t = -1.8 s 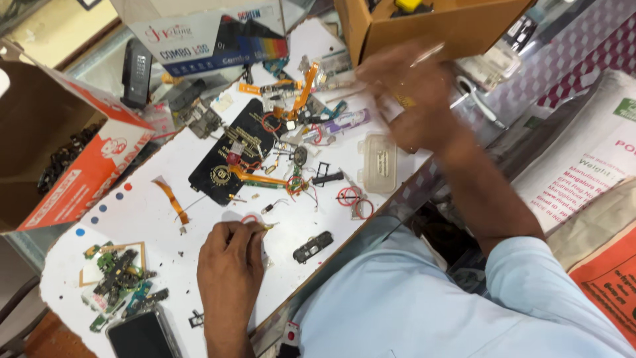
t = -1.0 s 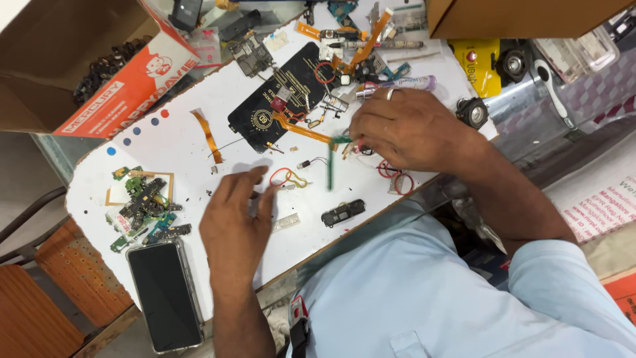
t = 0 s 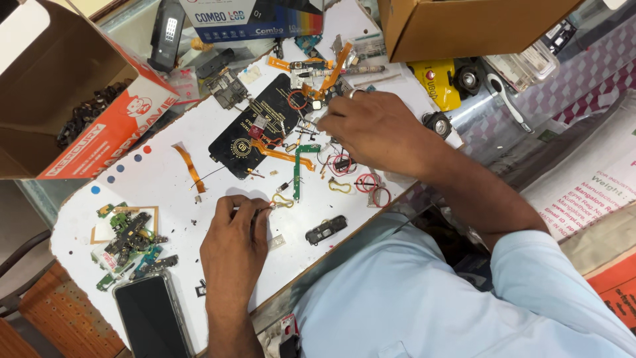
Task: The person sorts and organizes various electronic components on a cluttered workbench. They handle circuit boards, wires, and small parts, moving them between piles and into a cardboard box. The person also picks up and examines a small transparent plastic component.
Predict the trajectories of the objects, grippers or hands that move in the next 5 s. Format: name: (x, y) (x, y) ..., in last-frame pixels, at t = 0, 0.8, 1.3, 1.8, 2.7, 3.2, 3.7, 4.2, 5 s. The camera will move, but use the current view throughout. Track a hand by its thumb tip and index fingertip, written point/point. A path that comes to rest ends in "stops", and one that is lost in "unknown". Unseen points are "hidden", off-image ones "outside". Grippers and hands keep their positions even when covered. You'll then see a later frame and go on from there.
small black oval speaker: (333, 141) (333, 141) (333, 141) (333, 141) (333, 141) (333, 141) (333, 141) (391, 116) (472, 81)
tiny metal component: hidden hidden (344, 127) (357, 121) (448, 127) (440, 130) hidden hidden hidden
left hand: (265, 212)/(262, 204) (269, 210)/(266, 205) (277, 209)/(267, 193) (279, 213)/(269, 192) (270, 211)/(258, 190) (276, 208)/(267, 187) (285, 210)/(277, 189) (286, 209)/(277, 182) (291, 214)/(281, 189)
right hand: (344, 138)/(327, 127) (348, 145)/(341, 134) (353, 132)/(350, 121) (370, 125)/(359, 116) (455, 133)/(457, 124) (444, 132)/(446, 124) (368, 154)/(360, 143) (349, 140)/(346, 130) (482, 92)/(479, 66)

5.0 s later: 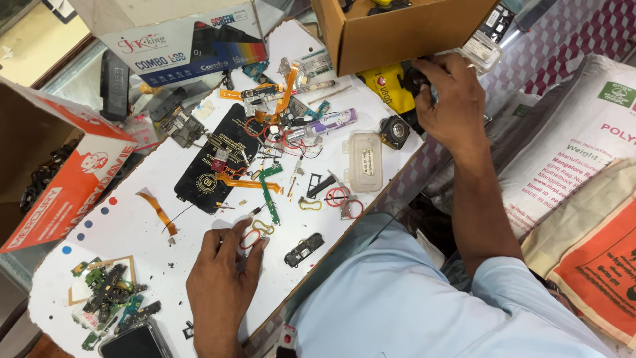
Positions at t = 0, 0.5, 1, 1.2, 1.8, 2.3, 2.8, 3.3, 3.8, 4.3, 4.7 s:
black SIM tray frame: (314, 183) (314, 183) (314, 183) (314, 183) (314, 183) (314, 183) (314, 183) (314, 183) (301, 187) (224, 265) (169, 321)
black plastic bar: (322, 186) (322, 186) (322, 186) (322, 186) (322, 186) (322, 186) (320, 168) (311, 173) (313, 166) (315, 160) (315, 160)
tiny metal component: hidden hidden hidden (320, 147) (398, 127) hidden hidden hidden hidden hidden hidden
left hand: (262, 243)/(247, 220) (264, 240)/(247, 218) (261, 243)/(245, 218) (259, 243)/(243, 219) (255, 242)/(239, 218) (264, 241)/(247, 217) (264, 245)/(250, 224) (254, 246)/(247, 226) (141, 295)/(128, 300) outside (187, 356)/(166, 355)
right hand: (426, 88)/(417, 64) (362, 128)/(354, 121) (307, 172)/(302, 167) (326, 153)/(324, 144) (405, 131)/(403, 125) (377, 133)/(379, 123) (331, 174)/(327, 161) (327, 192)/(306, 184) (315, 191)/(310, 180) (251, 301)/(237, 298) (215, 307)/(196, 299)

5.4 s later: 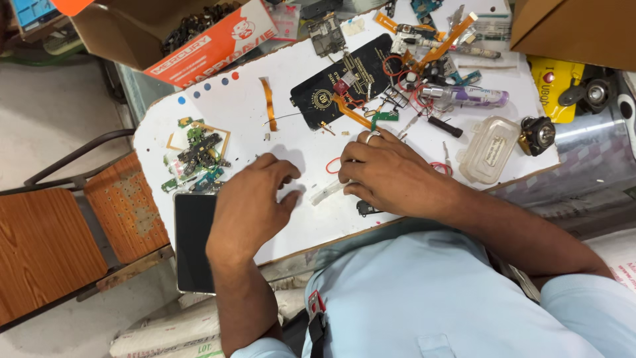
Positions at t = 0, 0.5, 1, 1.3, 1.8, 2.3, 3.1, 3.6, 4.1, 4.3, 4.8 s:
clear plastic blister strip: (327, 192) (337, 178) (349, 176) (352, 170) (345, 181) (345, 181) (345, 181) (358, 174) (357, 181) (357, 183) (355, 175)
left hand: (298, 196)/(293, 179) (305, 176)/(304, 169) (343, 188)/(340, 182) (347, 188)/(344, 184) (324, 167)/(320, 162) (326, 157)/(321, 150) (343, 156)/(338, 142) (348, 187)/(343, 176) (345, 185)/(343, 176) (345, 188)/(340, 177) (349, 186)/(343, 154)
right hand: (349, 195)/(346, 183) (360, 181)/(358, 168) (372, 167)/(365, 156) (367, 157)/(365, 148) (357, 156)/(355, 146) (370, 141)/(365, 136) (369, 145)/(343, 121) (396, 125)/(371, 105) (369, 191)/(367, 174) (369, 194)/(368, 180) (371, 184)/(369, 175)

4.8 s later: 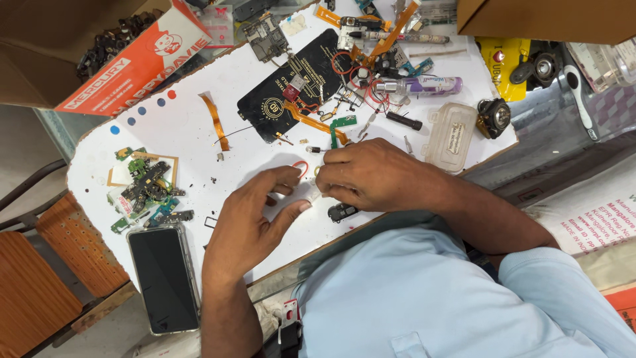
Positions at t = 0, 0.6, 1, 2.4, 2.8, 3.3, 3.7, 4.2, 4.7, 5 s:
clear plastic blister strip: (313, 192) (304, 189) (308, 186) (311, 184) (310, 181) (295, 164) (293, 167) (290, 160) (287, 155) (287, 156)
left hand: (307, 206)/(296, 172) (315, 201)/(309, 175) (314, 198)/(307, 173) (309, 199)/(303, 179) (300, 194)/(300, 174) (290, 188)/(286, 159) (291, 188)/(287, 159) (289, 187)/(282, 157) (287, 183)/(275, 149) (287, 181)/(275, 149)
right hand: (331, 198)/(328, 189) (326, 195)/(321, 186) (324, 191)/(317, 175) (325, 194)/(311, 173) (326, 188)/(311, 168) (340, 143)/(309, 115) (320, 146)/(308, 145) (322, 148)/(305, 139) (324, 146)/(313, 140) (320, 150)/(308, 144)

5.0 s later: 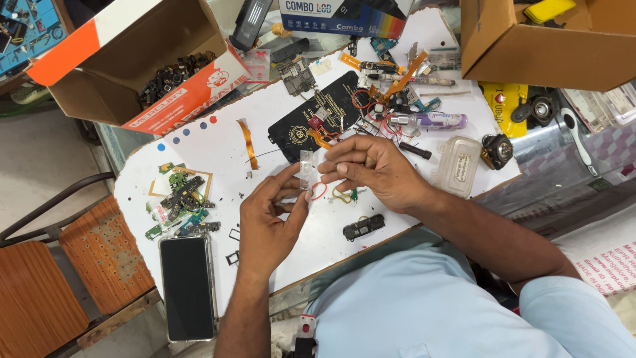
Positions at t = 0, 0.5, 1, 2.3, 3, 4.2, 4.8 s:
clear plastic blister strip: (311, 171) (313, 168) (322, 175) (323, 177) (318, 172) (328, 179) (328, 183)
left hand: (310, 194)/(302, 165) (313, 192)/(306, 162) (321, 195)/(318, 163) (325, 201)/(313, 156) (321, 197)/(309, 165) (330, 206)/(319, 158) (328, 206)/(321, 164)
right hand: (341, 168)/(331, 162) (335, 175)/(326, 168) (332, 180)/(334, 157) (330, 176)/(331, 167) (352, 150)/(338, 136) (339, 173)/(335, 169) (337, 177)/(331, 167)

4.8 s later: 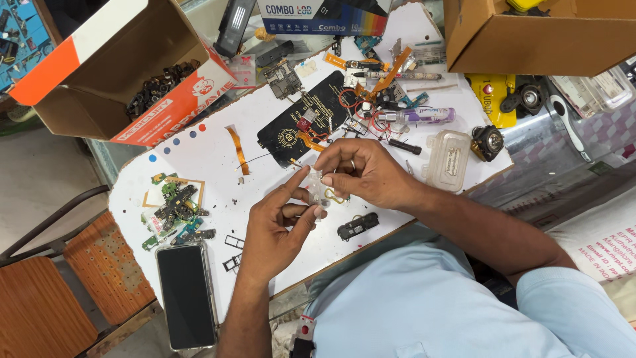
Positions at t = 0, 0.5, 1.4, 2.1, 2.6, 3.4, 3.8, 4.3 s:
clear plastic blister strip: (317, 188) (315, 191) (316, 185) (316, 190) (319, 197) (309, 178) stops
left hand: (318, 211)/(308, 169) (314, 207)/(304, 167) (314, 200)/(310, 195) (316, 207)/(315, 203) (320, 220)/(320, 212) (314, 211)/(312, 205) stops
right hand: (325, 181)/(319, 171) (333, 186)/(316, 181) (330, 172)/(320, 167) (323, 195)/(317, 189) (324, 188)/(319, 183) (337, 168)/(331, 164) (336, 172)/(329, 170) (327, 189)/(324, 173)

